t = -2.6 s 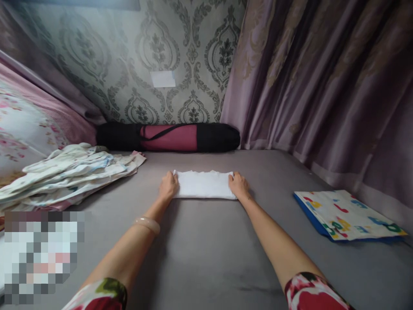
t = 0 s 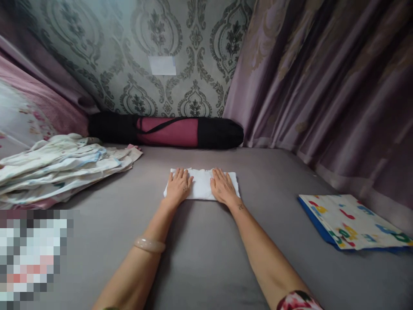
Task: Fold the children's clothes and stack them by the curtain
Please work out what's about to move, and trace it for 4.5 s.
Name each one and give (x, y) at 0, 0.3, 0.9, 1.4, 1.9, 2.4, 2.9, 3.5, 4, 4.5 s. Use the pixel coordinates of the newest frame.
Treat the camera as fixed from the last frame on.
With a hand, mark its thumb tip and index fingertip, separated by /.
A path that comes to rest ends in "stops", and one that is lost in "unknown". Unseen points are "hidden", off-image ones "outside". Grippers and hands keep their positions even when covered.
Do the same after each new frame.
left hand: (191, 178)/(186, 171) (187, 177)/(182, 170) (182, 175)/(176, 167) (187, 178)/(179, 171) (200, 180)/(196, 171) (194, 174)/(193, 168) (197, 180)/(196, 173) (192, 179)/(188, 172) (179, 174)/(183, 170) (181, 173)/(182, 170)
right hand: (212, 180)/(213, 170) (216, 178)/(218, 169) (221, 177)/(225, 169) (215, 178)/(219, 171) (208, 179)/(211, 169) (196, 182)/(197, 173) (205, 180)/(207, 170) (218, 177)/(221, 171) (225, 176)/(223, 170) (227, 174)/(225, 172)

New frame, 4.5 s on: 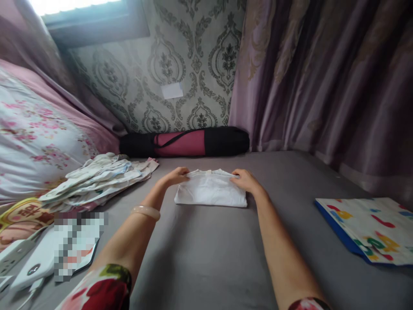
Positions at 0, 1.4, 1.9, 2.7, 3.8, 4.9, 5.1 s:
plain white baby garment: (210, 188) (209, 203) stops
left hand: (189, 179)/(190, 177) (197, 195)/(201, 188) (207, 197)/(207, 188) (205, 192)/(203, 183) (192, 193)/(186, 185) (207, 196)/(202, 186) (208, 195)/(205, 185)
right hand: (232, 179)/(230, 177) (221, 196)/(217, 186) unknown

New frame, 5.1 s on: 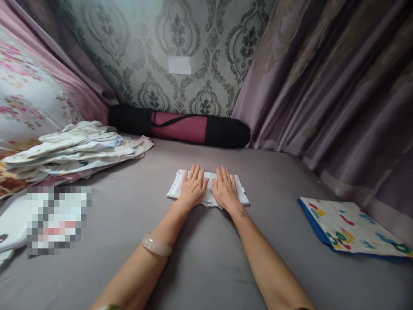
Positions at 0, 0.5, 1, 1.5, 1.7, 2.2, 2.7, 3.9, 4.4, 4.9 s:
plain white baby garment: (209, 188) (209, 188) (209, 188) (209, 188) (209, 188) (209, 188) (209, 188) (207, 189) (205, 189) (269, 204)
left hand: (206, 182)/(203, 172) (189, 173)/(190, 166) (172, 169)/(172, 162) (167, 168)/(168, 163) (169, 168)/(171, 163) (189, 178)/(194, 171) (200, 183)/(199, 177) (183, 184)/(176, 187) (185, 178)/(183, 177) (262, 189)/(255, 182)
right hand: (214, 181)/(217, 171) (204, 184)/(207, 174) (190, 180)/(195, 171) (170, 182)/(177, 170) (171, 181)/(177, 170) (203, 179)/(206, 169) (220, 182)/(223, 173) (235, 183)/(238, 189) (235, 195)/(236, 180) (308, 209)/(297, 196)

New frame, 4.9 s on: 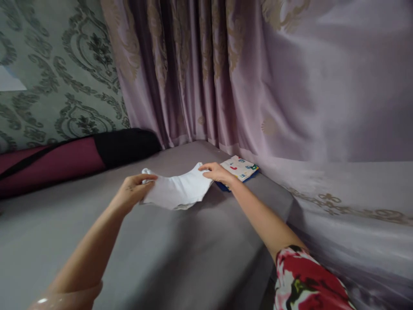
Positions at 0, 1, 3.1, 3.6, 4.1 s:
plain white baby garment: (176, 189) (233, 170) hidden hidden hidden
left hand: (157, 182)/(159, 179) (220, 175)/(218, 170) unknown
right hand: (205, 175)/(198, 170) (253, 157)/(246, 154) (114, 226)/(114, 213) (98, 241)/(107, 224) (97, 245)/(104, 226)

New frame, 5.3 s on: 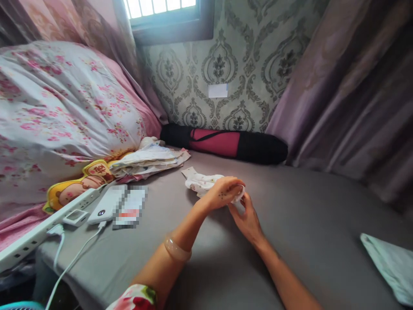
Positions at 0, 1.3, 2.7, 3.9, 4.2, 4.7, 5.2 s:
cream patterned baby shirt: (210, 184) (258, 199) (261, 209) (242, 221) (243, 221) (242, 226) (242, 221)
left hand: (241, 188)/(245, 188) (238, 201)/(239, 188) (217, 165)/(217, 167) (221, 181)/(218, 184) (220, 181)/(218, 183) (224, 185)/(219, 190) (218, 178)/(217, 181)
right hand: (231, 202)/(238, 188) (278, 183)/(278, 191) (294, 196)/(286, 197) (271, 195)/(267, 198) (267, 196)/(263, 196) (267, 198)/(266, 202) (275, 194)/(270, 194)

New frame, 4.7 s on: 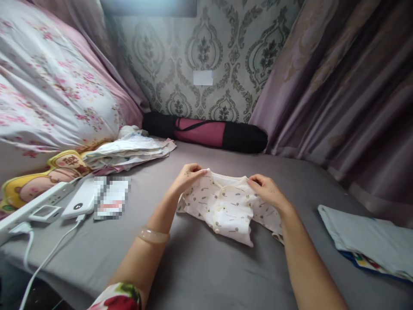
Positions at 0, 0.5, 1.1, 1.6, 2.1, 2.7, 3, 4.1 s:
cream patterned baby shirt: (226, 205) (226, 200) (232, 167) (231, 170) (235, 160) (234, 167) (237, 167) (232, 165)
left hand: (210, 170)/(205, 176) (205, 164)/(203, 167) (210, 129)/(211, 130) (215, 126)/(215, 128) (216, 129)/(216, 132) (220, 128)/(217, 129) (219, 134)/(216, 137) (224, 125)/(221, 127)
right hand: (248, 181)/(248, 184) (255, 176)/(251, 176) (272, 148)/(267, 146) (276, 139)/(267, 137) (275, 144)/(266, 142) (273, 145)/(271, 145) (271, 144)/(268, 145) (269, 139)/(268, 140)

